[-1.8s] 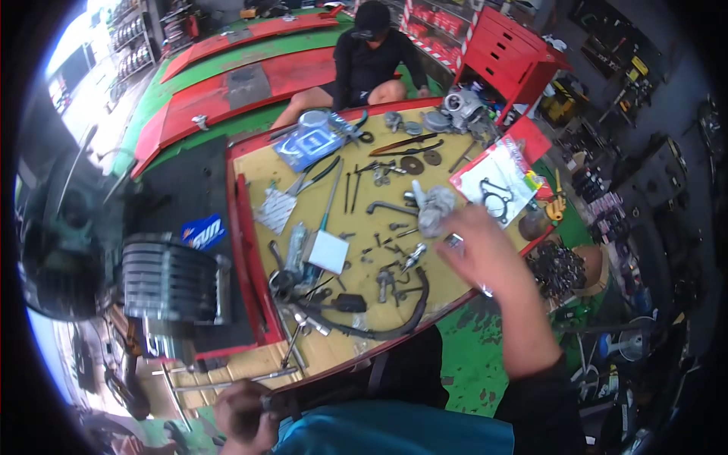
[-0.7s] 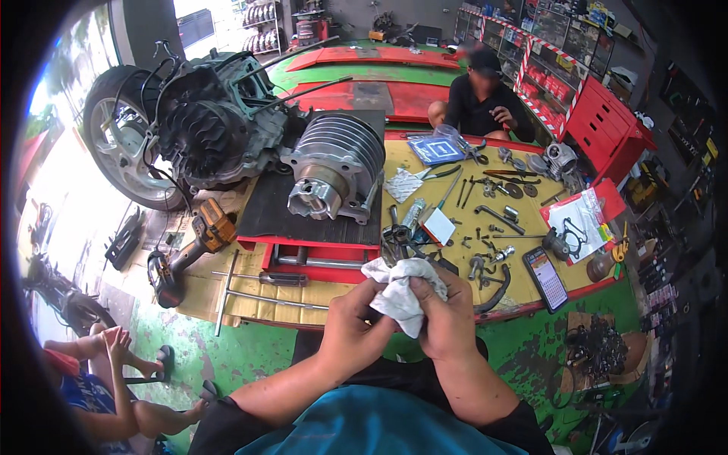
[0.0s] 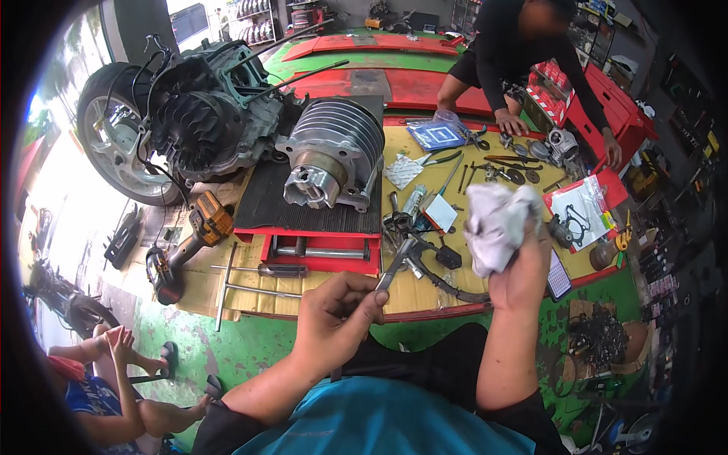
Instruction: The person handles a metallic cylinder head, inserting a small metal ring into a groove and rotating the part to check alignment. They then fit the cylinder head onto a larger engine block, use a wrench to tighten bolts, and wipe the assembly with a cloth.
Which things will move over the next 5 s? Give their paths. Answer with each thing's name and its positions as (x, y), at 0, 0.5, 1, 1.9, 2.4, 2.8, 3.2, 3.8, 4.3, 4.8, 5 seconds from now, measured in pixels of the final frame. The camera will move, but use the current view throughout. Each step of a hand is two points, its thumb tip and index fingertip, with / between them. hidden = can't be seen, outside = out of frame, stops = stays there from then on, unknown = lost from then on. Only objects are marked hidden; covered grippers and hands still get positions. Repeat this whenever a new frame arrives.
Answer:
white cloth rag: (498, 226) (455, 256) (490, 240) stops
thin metal feeler gauge: (383, 284) (402, 291) (372, 278) (361, 286) (398, 296) (437, 278) (431, 280) (426, 275) (426, 276) (399, 267) (396, 267)
left hand: (382, 297)/(379, 293) (391, 308)/(391, 301) (374, 284)/(367, 278) (359, 283)/(347, 274) (355, 281)/(353, 274) (364, 279)/(362, 282) (358, 281)/(358, 284) (365, 290)/(362, 289) (363, 286)/(362, 279) (339, 284)/(333, 278) (332, 279)/(326, 273)
right hand: (526, 212)/(502, 196) (476, 228)/(467, 224) (436, 266)/(456, 222) (376, 320)/(378, 282) (440, 318)/(428, 287) (434, 281)/(423, 262) (435, 273)/(413, 269) (404, 283)/(400, 271) (393, 289)/(398, 272) (370, 279)/(365, 260) (362, 279)/(357, 259)

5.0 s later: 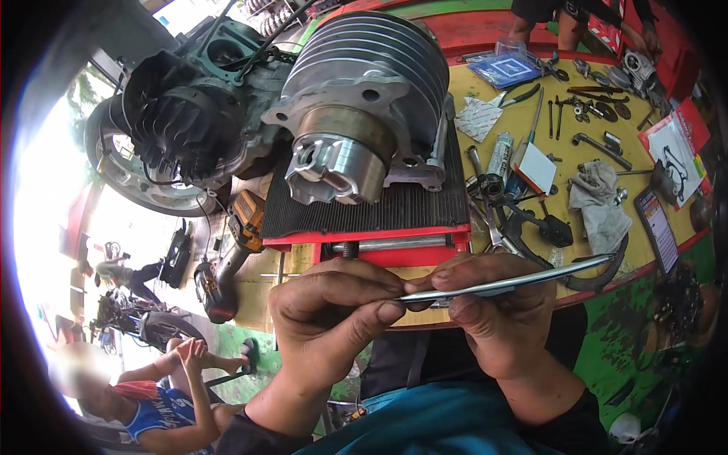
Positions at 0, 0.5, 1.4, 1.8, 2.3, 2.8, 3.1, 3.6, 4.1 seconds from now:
thin metal feeler gauge: (500, 286) (534, 263) (403, 166) (347, 177) (337, 234) (316, 230) (306, 230) (350, 258) (337, 275)
finned metal engine cylinder with piston: (359, 102) (359, 102) (364, 102) (357, 96) (317, 105) (346, 101) (344, 102) (350, 102) (350, 102)
left hand: (398, 310)/(387, 302) (360, 300)/(322, 258) (350, 200)/(293, 95) (325, 165)/(296, 92) (306, 185)/(270, 90) (324, 163)/(297, 67) (317, 177)/(318, 28) (329, 178)/(344, 42) (331, 178)/(347, 45)
right hand: (446, 315)/(435, 279) (449, 283)/(479, 251) (398, 191)/(391, 147) (395, 190)/(383, 154) (393, 214)/(374, 195) (374, 206)/(372, 181) (372, 200)/(365, 181) (394, 227)/(374, 199) (383, 236)/(372, 195)

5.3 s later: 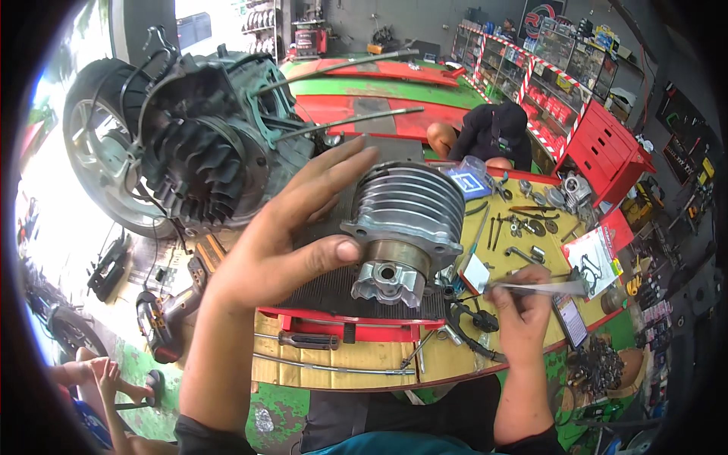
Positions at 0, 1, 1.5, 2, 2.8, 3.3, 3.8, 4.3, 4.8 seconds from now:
thin metal feeler gauge: (535, 288) (527, 309) (527, 309) hidden hidden hidden hidden hidden hidden
finned metal engine cylinder with piston: (405, 229) (392, 230) (410, 231) (495, 305) (512, 339) (523, 357) (515, 359) stops
left hand: (372, 273)/(364, 157) (418, 283)/(321, 221) (410, 287)/(355, 223) (429, 340)/(491, 294) (441, 371)/(496, 315) (488, 418)/(489, 350) (477, 418)/(483, 346) (487, 414)/(479, 320) (477, 377)/(492, 327)
right hand: (502, 291)/(512, 281) (504, 213)/(488, 197) (430, 162)/(401, 185) (560, 281)/(478, 249) (575, 343)/(532, 307) (577, 367)/(533, 309) (570, 369)/(529, 324) (572, 345)/(516, 319) (566, 335)/(504, 323)

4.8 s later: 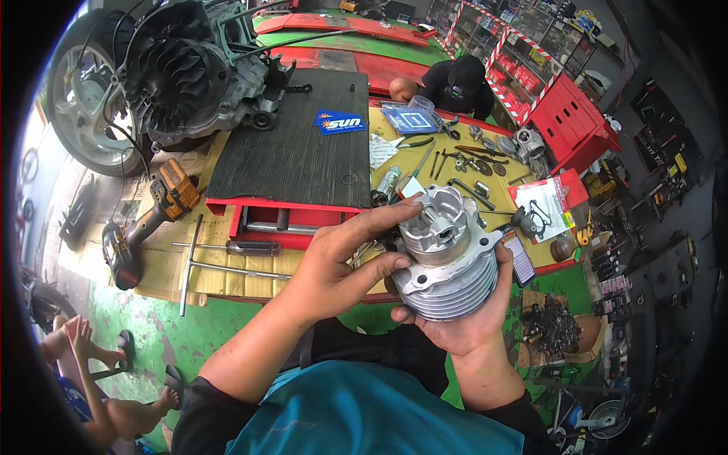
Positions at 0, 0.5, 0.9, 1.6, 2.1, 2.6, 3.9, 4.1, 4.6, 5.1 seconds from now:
finned metal engine cylinder with piston: (445, 257) (445, 256) (438, 248) (434, 239) (451, 276) (437, 294) (444, 300) (419, 253) (280, 135) (296, 137)
left hand: (403, 266)/(412, 207) (408, 270)/(420, 225) (398, 267)/(409, 226) (377, 277)/(389, 185) (374, 237)/(400, 210) (369, 222)/(398, 218) (288, 232)/(367, 212) (334, 355)/(310, 202) (292, 214)/(211, 137) (298, 193)/(290, 145)
right hand: (500, 243)/(432, 219) (500, 234)/(426, 211) (496, 224)/(412, 204) (508, 238)/(438, 198) (495, 347)/(497, 209) (479, 371)/(485, 221) (439, 388)/(484, 240) (390, 350)/(472, 187) (393, 202)/(430, 144) (482, 234)/(489, 236)

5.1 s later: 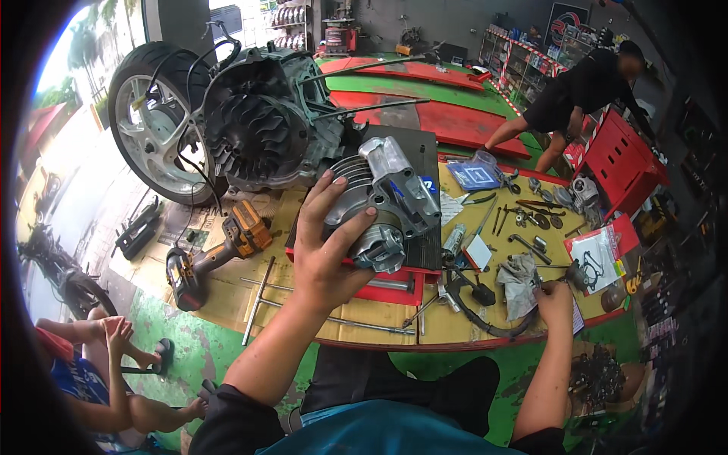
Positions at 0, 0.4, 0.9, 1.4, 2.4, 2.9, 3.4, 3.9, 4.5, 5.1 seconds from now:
thin metal feeler gauge: (538, 281) (590, 249) (501, 248) (445, 295) (433, 288) (438, 279) (433, 282) (431, 282) (432, 275) (459, 291)
finned metal engine cylinder with piston: (378, 202) (383, 211) (398, 210) (395, 211) stops
left hand: (376, 251)/(374, 212) (372, 258)/(387, 229) (396, 293)/(401, 236) (392, 276)/(391, 234) (395, 268)/(389, 221) (400, 273)/(383, 227) (397, 264)/(383, 229) (399, 275)/(383, 227) (394, 252)/(387, 201) (393, 274)/(385, 233)
right hand: (538, 289)/(545, 290) (580, 268)/(576, 258) (454, 263)/(467, 245) (403, 284)/(435, 279) (407, 273)/(430, 270) (409, 271)/(434, 264) (411, 273)/(431, 269) (409, 270)/(428, 266) (412, 272)/(429, 263) (465, 298)/(470, 277)

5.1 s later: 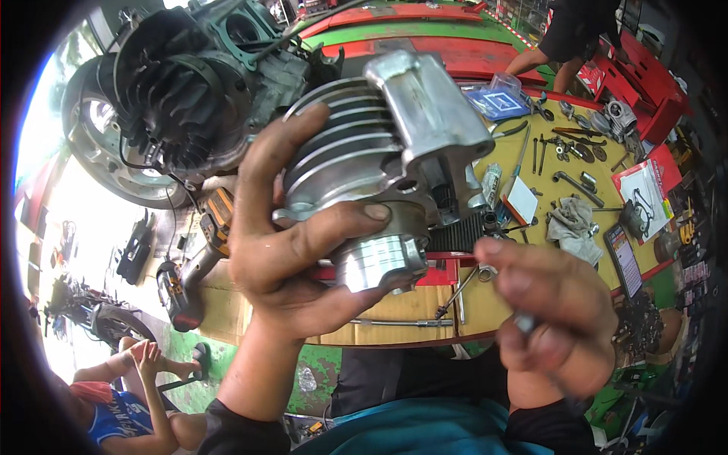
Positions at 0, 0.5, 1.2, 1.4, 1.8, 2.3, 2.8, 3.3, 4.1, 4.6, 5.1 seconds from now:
thin metal feeler gauge: (529, 326) (585, 219) (596, 226) (596, 226) (596, 226) (596, 226) (596, 226) (596, 226) hidden hidden hidden
finned metal engine cylinder with piston: (381, 165) (370, 158) (363, 161) (345, 177) (357, 212) (365, 222) (399, 239) (491, 296) (590, 314) (567, 315) (566, 317)
left hand: (403, 276)/(376, 210) (388, 270)/(347, 206) (365, 262)/(349, 202) (330, 259)/(304, 202) (295, 283)/(262, 190) (342, 276)/(289, 197) (354, 294)/(297, 210) (409, 356)/(346, 233) (509, 392)/(519, 282) (490, 375)/(516, 295) (471, 360)/(522, 303)
right hand: (531, 314)/(548, 289) (585, 243)/(592, 226) (429, 85)/(381, 89) (374, 126)/(359, 126) (360, 211)/(411, 181) (392, 240)/(420, 190) (551, 244)/(445, 247) (554, 421)/(592, 234) (585, 392)/(582, 270) (617, 305)/(563, 263) (619, 301)/(566, 267)

